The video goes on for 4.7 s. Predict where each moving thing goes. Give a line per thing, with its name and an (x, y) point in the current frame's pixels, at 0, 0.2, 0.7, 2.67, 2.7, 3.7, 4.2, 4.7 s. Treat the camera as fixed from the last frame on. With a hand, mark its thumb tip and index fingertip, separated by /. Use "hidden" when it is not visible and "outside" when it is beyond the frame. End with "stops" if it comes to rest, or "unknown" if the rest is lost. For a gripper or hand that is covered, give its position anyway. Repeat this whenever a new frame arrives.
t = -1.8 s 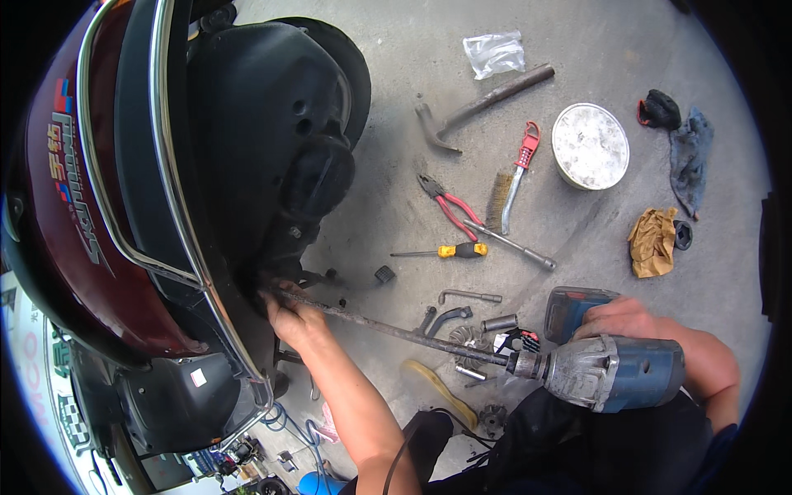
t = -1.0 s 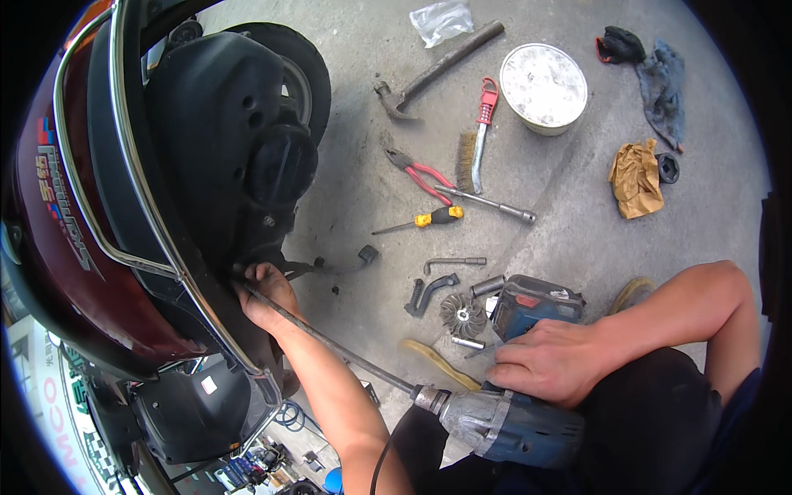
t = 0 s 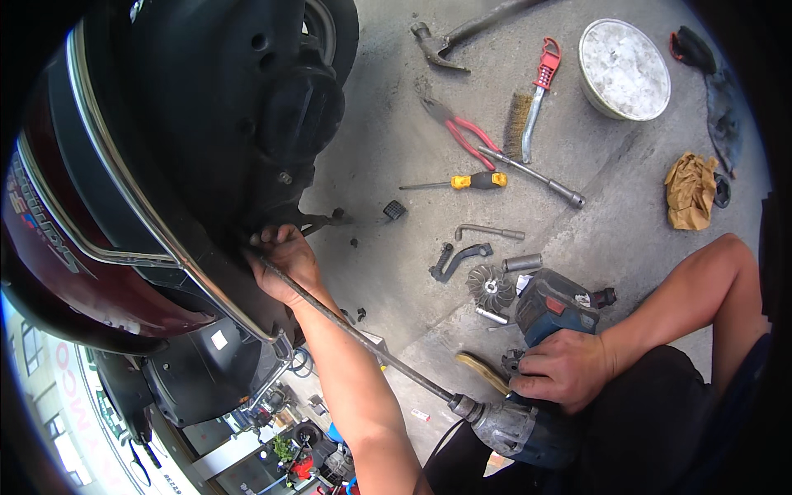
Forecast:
blue cordless impact wrench with long extension: (522, 431) (513, 431) (471, 454) (577, 384) (596, 377) (710, 286) (711, 328) (727, 327)
small dark bolt: hidden hidden hidden hidden hidden (413, 17) (405, 24) (398, 30)
left hand: (243, 248)/(250, 244) (242, 244)/(247, 239) (251, 270)/(255, 252) (439, 338)/(463, 326) (447, 337)/(474, 318) (410, 41)/(402, 40) (428, 34)/(426, 35) (406, 29)/(400, 30)
right hand: (555, 403)/(516, 387) (547, 404)/(511, 388) (518, 425)/(479, 407) (575, 407)/(562, 371) (585, 403)/(577, 366) (677, 333)/(684, 279) (674, 371)/(691, 312) (678, 389)/(685, 336)

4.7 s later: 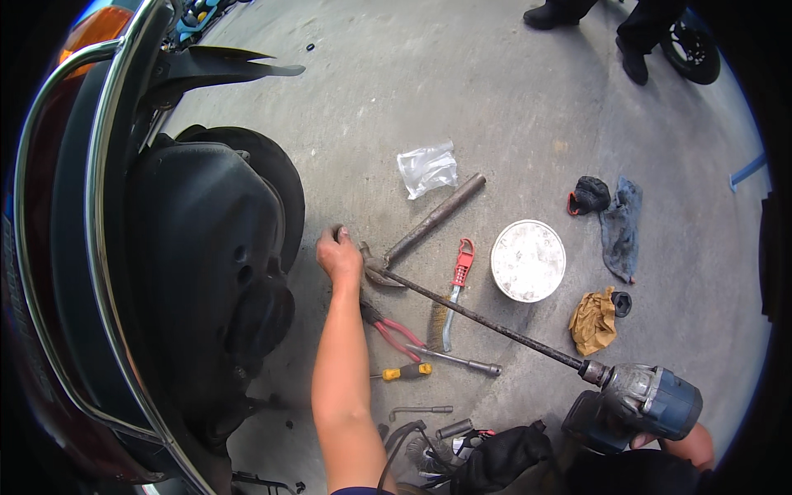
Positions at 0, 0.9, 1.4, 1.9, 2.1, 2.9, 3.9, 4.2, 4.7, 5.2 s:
blue cordless impact wrench with long extension: (646, 398) (665, 408) (675, 417) (644, 441) (638, 441) (583, 424) (550, 449) (555, 449) (540, 452) (582, 451)
small dark bolt: (337, 230) (297, 289) (290, 308) (262, 275) (256, 266) (253, 259) hidden hidden hidden hidden
left hand: (344, 230)/(338, 230) (293, 293)/(295, 289) (282, 312)/(282, 306) (261, 286)/(266, 273) (257, 279)/(262, 266) (253, 270)/(261, 259) (246, 268)/(256, 260) (248, 267)/(257, 260) (247, 273)/(256, 266) (287, 288)/(297, 289)
right hand: (618, 458)/(612, 425) (649, 448)/(632, 431) (654, 434)/(625, 400) (619, 460)/(598, 434) (611, 452)/(590, 418) (546, 443)/(531, 396) (520, 441)/(513, 411) (521, 438)/(508, 423) (515, 428)/(515, 407) (547, 431)/(545, 404)

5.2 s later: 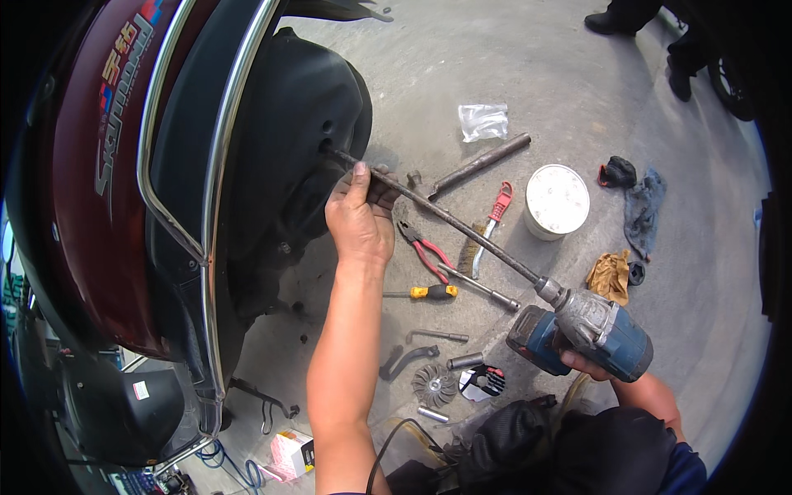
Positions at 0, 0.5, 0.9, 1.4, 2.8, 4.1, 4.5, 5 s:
blue cordless impact wrench with long extension: (598, 332) (651, 328) (643, 318) (638, 307) (621, 262) stops
black kick-start lever: (407, 359) (407, 359) (407, 359) (412, 354) (301, 339) (272, 271) stops
left hand: (358, 165)/(365, 169) (449, 241)/(455, 253) (358, 346)/(349, 340) (404, 368)/(396, 344) (320, 338)/(302, 324) (285, 288)/(264, 264) stops
right hand: (557, 357)/(559, 327) (628, 361)/(623, 324) (621, 352)/(620, 325) (623, 339)/(618, 318) (352, 300)/(357, 288) (307, 250)/(315, 246) stops

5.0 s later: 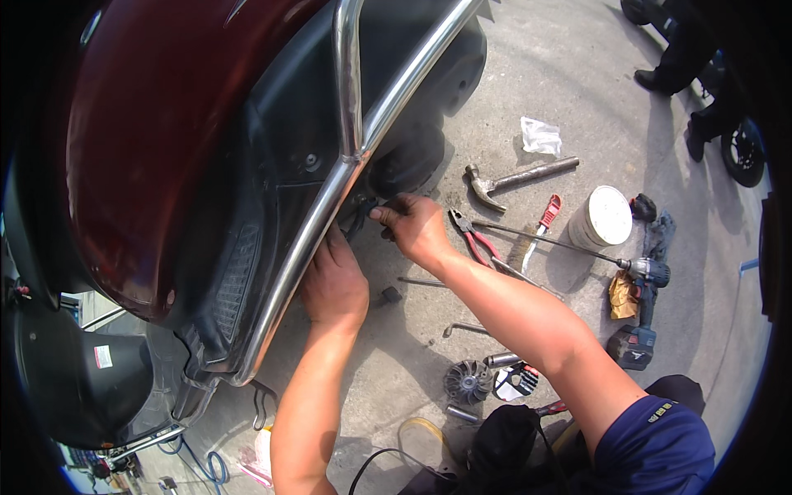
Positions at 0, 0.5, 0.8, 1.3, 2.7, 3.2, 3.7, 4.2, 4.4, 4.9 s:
black kick-start lever: (355, 219) (354, 217) (352, 217) (356, 226) (326, 259) (325, 286) (324, 289) (327, 288) (323, 283) (324, 293)
left hand: (342, 254)/(327, 216) (339, 252)/(326, 212) (340, 252)/(327, 213) (348, 254)/(334, 225) (330, 280)/(331, 274) (316, 294)/(322, 275) (332, 277)/(329, 272) (319, 265)/(322, 264) (313, 263)/(321, 273) (314, 294)/(326, 290)
right hand: (373, 212)/(385, 216) (371, 210)/(384, 210) (371, 210)/(382, 210) (373, 211)/(386, 213) (338, 226)/(344, 226) (339, 317)/(353, 316) (341, 297)/(352, 312) (351, 202)/(348, 221) (354, 204)/(350, 223) (450, 225)/(453, 232)

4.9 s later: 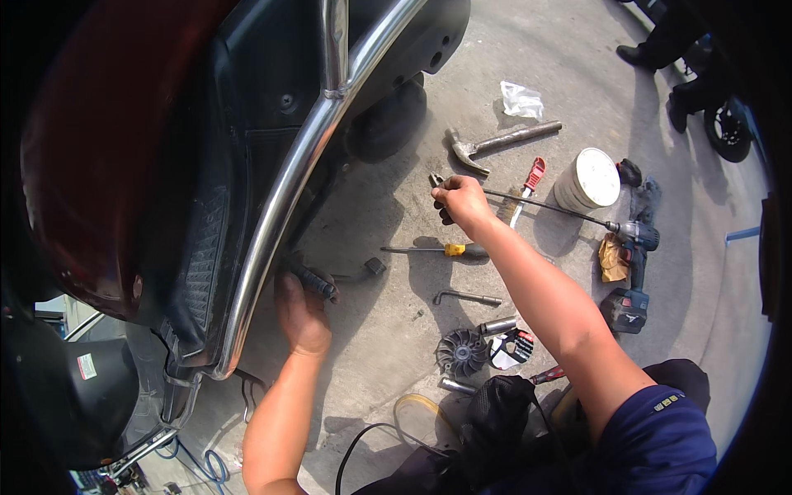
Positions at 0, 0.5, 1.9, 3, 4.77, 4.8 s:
black kick-start lever: (303, 270) (305, 268) (340, 266) (343, 263) (336, 269) (338, 270)
left hand: (294, 271)/(306, 266) (426, 323)/(424, 309) (290, 252)/(308, 236) (293, 226)/(314, 242) (292, 230)/(315, 207) (292, 231)/(315, 208)
right hand: (432, 190)/(435, 197) (433, 292)/(431, 284) (362, 144)/(356, 138) (363, 142)/(363, 137) (355, 148)/(352, 138) (354, 149)/(352, 139)

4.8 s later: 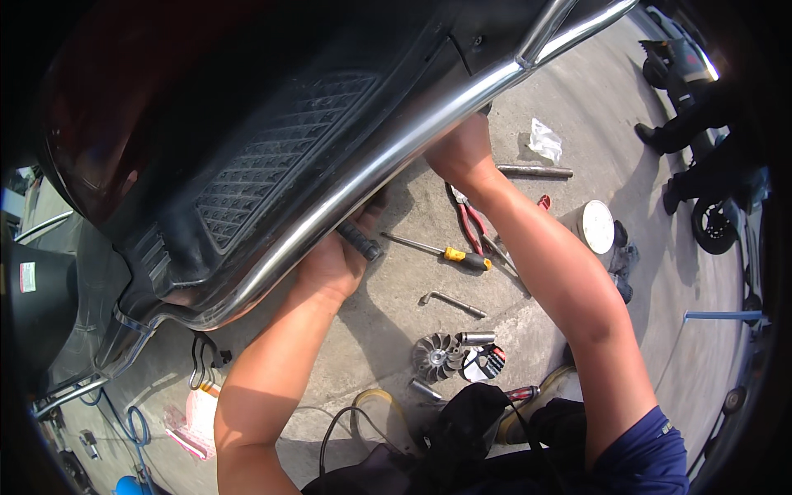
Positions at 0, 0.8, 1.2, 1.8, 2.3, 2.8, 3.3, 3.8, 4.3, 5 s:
left hand: (330, 180)/(353, 166) (329, 172)/(341, 157) (334, 181)/(345, 168) (335, 173)/(348, 162) (337, 175)/(348, 165) (332, 172)/(344, 160) (380, 196)/(376, 193) (378, 139)/(371, 134) (366, 137)/(370, 130) (374, 136)/(368, 131)

